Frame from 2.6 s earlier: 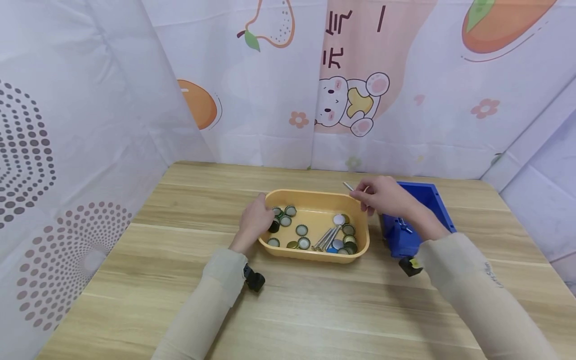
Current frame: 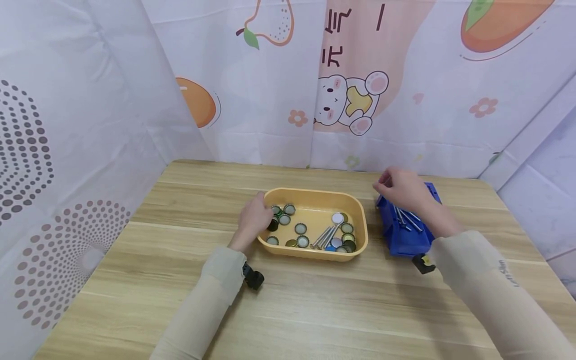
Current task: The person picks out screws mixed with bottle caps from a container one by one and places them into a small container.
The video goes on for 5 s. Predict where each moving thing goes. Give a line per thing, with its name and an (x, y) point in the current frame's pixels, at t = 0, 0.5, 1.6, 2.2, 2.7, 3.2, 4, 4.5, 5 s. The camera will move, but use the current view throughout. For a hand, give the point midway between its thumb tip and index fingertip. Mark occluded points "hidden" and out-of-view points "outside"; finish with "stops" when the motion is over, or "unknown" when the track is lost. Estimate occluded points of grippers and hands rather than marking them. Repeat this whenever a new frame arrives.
long silver screw: hidden hidden hidden (320, 239) (321, 235) (322, 231) (332, 213) (358, 197) (390, 188)
right hand: (384, 185) (342, 210) (328, 242) (326, 245) (330, 243) (331, 240) (340, 222) (364, 206) (396, 197)

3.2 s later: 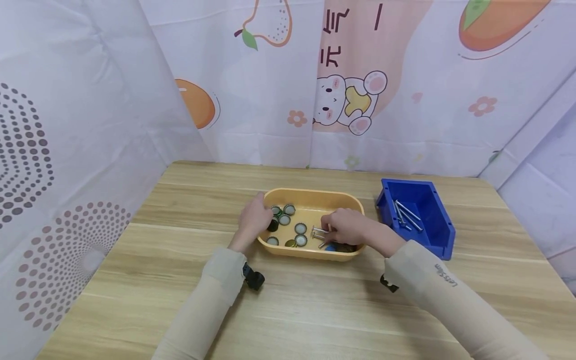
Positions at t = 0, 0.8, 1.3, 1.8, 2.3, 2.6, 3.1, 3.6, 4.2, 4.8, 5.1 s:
long silver screw: (321, 231) (332, 213) (357, 197) (389, 188) (410, 197) (410, 203) (405, 209) hidden hidden hidden hidden
right hand: (331, 240) (340, 221) (363, 206) (395, 197) (420, 207) (421, 212) (421, 213) (406, 197) (362, 205) (334, 229) (330, 242)

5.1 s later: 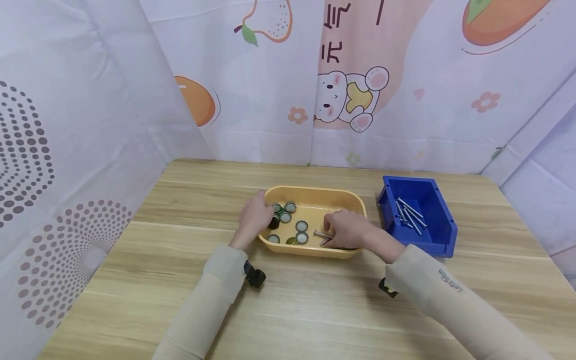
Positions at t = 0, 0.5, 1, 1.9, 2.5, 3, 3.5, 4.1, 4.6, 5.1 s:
long silver screw: (324, 235) (321, 237) (319, 238) (318, 223) (321, 217) (348, 193) (382, 178) (404, 188) (400, 198) hidden
right hand: (331, 241) (329, 246) (329, 244) (325, 228) (328, 223) (355, 201) (389, 185) (410, 195) (412, 201) (408, 187)

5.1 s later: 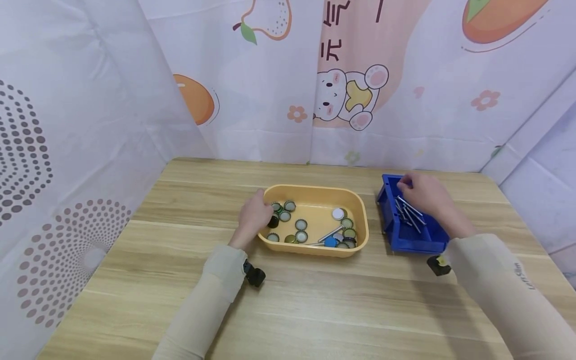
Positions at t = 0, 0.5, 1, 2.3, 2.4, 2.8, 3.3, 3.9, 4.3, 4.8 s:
long silver screw: (331, 233) (331, 233) (331, 233) (324, 235) (324, 235) (323, 235) (322, 234) (321, 228) (320, 224) (323, 215)
blue bottle cap: (330, 242) (330, 242) (330, 242) (330, 242) (330, 242) (324, 239) (318, 236) (321, 233) stops
right hand: (407, 186) (375, 184) (342, 211) (333, 241) (333, 242) (330, 242) (325, 240) (329, 234) (330, 231) (331, 223)

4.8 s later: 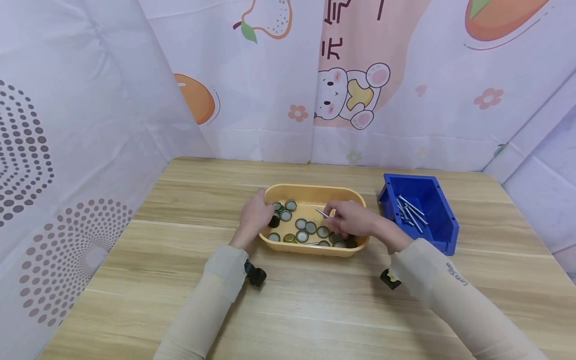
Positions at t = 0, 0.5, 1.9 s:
long silver screw: (324, 215) (323, 214) (384, 174)
right hand: (332, 222) (334, 221) (391, 182)

